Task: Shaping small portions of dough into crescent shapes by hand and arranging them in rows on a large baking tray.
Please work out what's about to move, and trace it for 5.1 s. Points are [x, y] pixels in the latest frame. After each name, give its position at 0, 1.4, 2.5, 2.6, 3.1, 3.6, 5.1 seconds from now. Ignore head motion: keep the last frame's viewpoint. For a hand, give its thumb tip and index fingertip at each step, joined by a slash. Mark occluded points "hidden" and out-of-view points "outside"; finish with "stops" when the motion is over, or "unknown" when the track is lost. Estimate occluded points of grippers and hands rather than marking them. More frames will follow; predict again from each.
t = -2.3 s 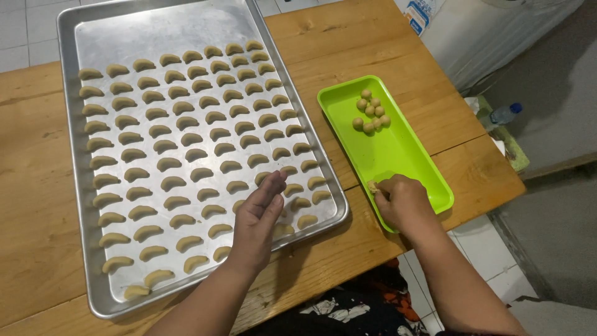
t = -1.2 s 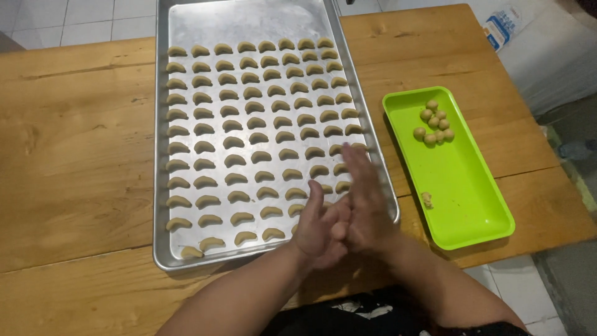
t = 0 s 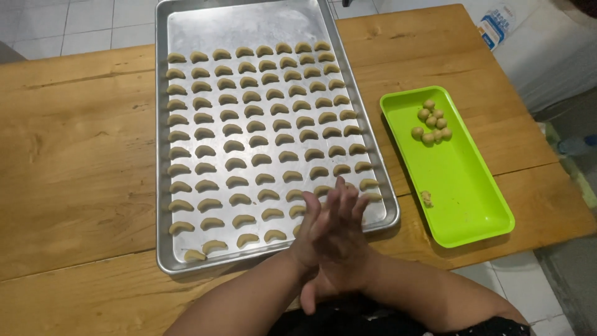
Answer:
left hand: [316, 188]/[360, 180] [312, 182]/[369, 191] [311, 179]/[362, 185] [310, 178]/[361, 184] [310, 177]/[363, 182] [302, 180]/[351, 176] [301, 195]/[353, 166]
right hand: [324, 285]/[345, 198] [422, 207]/[420, 198] [427, 209]/[426, 198] [426, 207]/[426, 199] [444, 204]/[440, 185] [339, 230]/[323, 215] [316, 231]/[355, 165]

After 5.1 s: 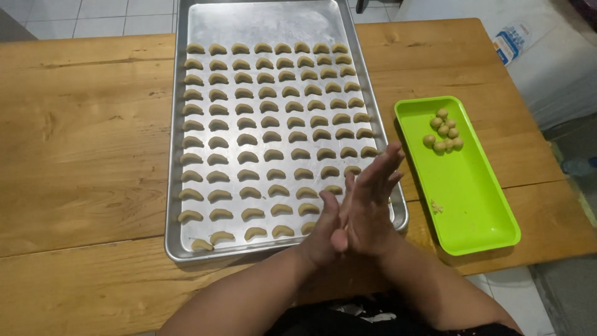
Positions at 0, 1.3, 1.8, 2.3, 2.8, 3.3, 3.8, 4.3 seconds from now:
left hand: [318, 192]/[368, 167] [308, 175]/[370, 166] [315, 179]/[372, 185] [345, 186]/[370, 190] [324, 178]/[376, 186] [307, 184]/[368, 176] [308, 215]/[363, 169] [297, 183]/[355, 163]
right hand: [329, 229]/[373, 166] [305, 241]/[337, 175] [350, 237]/[343, 219] [382, 219]/[378, 210] [435, 202]/[451, 192] [327, 244]/[351, 163] [321, 283]/[344, 188] [329, 292]/[336, 204]

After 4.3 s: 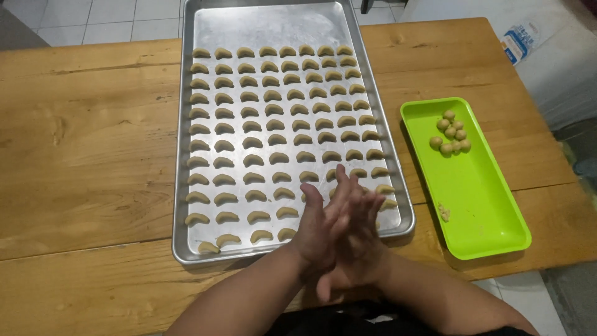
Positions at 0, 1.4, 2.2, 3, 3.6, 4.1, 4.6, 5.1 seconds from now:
small piece of dough: hidden hidden hidden hidden hidden hidden [337, 220] [364, 219]
left hand: [300, 187]/[359, 166] [328, 196]/[368, 169] [318, 196]/[357, 176] [313, 190]/[365, 160] [311, 192]/[359, 162] [315, 200]/[364, 166] [292, 176]/[343, 163] [371, 214]/[358, 165]
right hand: [332, 298]/[339, 209] [324, 257]/[370, 172] [337, 198]/[383, 157] [345, 240]/[381, 152] [338, 259]/[362, 170] [340, 225]/[377, 144] [339, 235]/[350, 200] [369, 240]/[359, 240]

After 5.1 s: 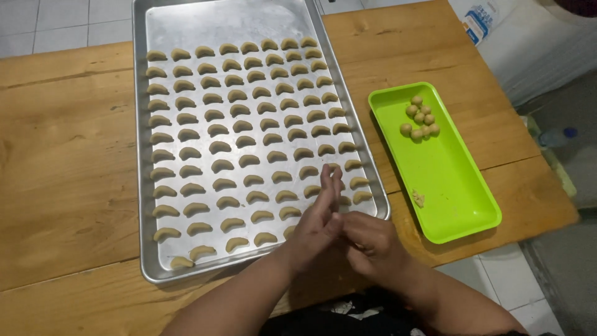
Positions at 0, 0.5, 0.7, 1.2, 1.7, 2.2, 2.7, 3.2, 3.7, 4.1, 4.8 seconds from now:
large metal baking tray: [250, 123] [250, 123] [250, 123] [250, 123] [248, 119] [234, 109] [255, 115] [218, 133] [179, 141] [183, 114] [189, 128]
small piece of dough: [342, 215] [367, 214] [370, 213] [173, 22] stops
left hand: [339, 213]/[326, 162] [331, 197]/[323, 162] [349, 212]/[343, 183] [350, 214]/[344, 186] [346, 233]/[348, 223] [353, 213]/[348, 205] [366, 179]/[366, 174] [302, 228]/[306, 225] [206, 245]/[199, 236] [150, 233]/[149, 219] [355, 217]/[326, 209]
right hand: [344, 237]/[333, 239] [369, 211]/[368, 202] [375, 211]/[372, 203] [372, 214]/[370, 211] [380, 200]/[382, 186] [363, 210]/[353, 190] [382, 159]/[374, 153] [343, 139]/[328, 123] [294, 139]/[287, 131] [285, 179]/[285, 173] [330, 160]/[336, 160]

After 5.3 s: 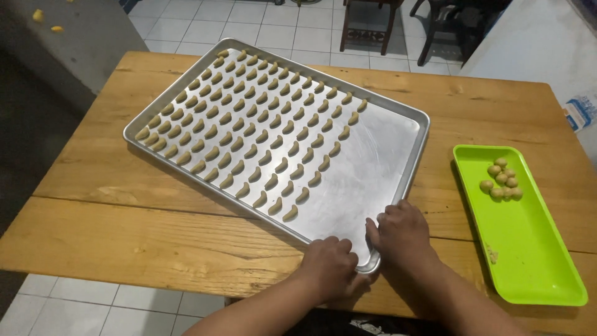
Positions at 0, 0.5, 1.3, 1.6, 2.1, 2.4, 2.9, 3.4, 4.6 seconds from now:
large metal baking tray: [280, 142] [284, 149] [356, 149] [349, 148] [355, 147] [355, 146] [359, 154] [352, 145] [352, 145]
bunch of dough balls: [502, 182] [502, 182] [502, 182] [502, 182] [502, 182] [502, 182] [502, 182] [532, 163] [409, 231]
left hand: [371, 278]/[348, 266] [379, 268]/[368, 256] [280, 275]/[289, 269] [303, 262]/[287, 259] [301, 254]/[286, 257] [298, 257]/[287, 257] [378, 269]/[376, 248] [383, 233]/[381, 223] [374, 234]/[382, 220]
right hand: [368, 222]/[385, 226] [381, 202]/[395, 213] [354, 287]/[364, 281] [394, 271]/[408, 281] [400, 265]/[422, 282] [401, 265]/[420, 281] [484, 211]/[493, 193] [469, 183]/[484, 171] [386, 249]/[396, 237]

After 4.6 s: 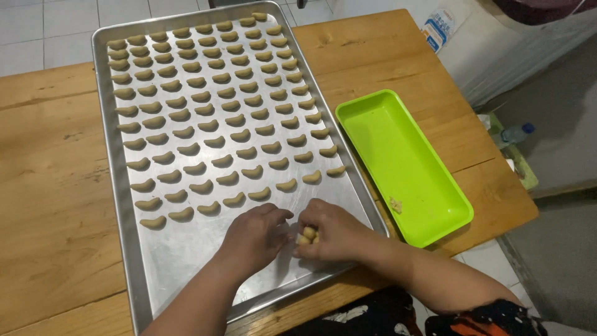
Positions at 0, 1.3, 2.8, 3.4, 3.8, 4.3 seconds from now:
single dough ball: hidden [331, 232] [331, 232] [295, 236] [267, 238] hidden
left hand: [285, 237]/[289, 218] [282, 243]/[286, 224] [278, 237]/[285, 221] [267, 201]/[268, 183] [257, 187]/[290, 187] [262, 191]/[282, 184]
right hand: [298, 254]/[305, 234] [399, 208]/[390, 197] [400, 218]/[385, 209] [307, 215]/[303, 205] [261, 248]/[260, 234] [285, 225]/[278, 221]

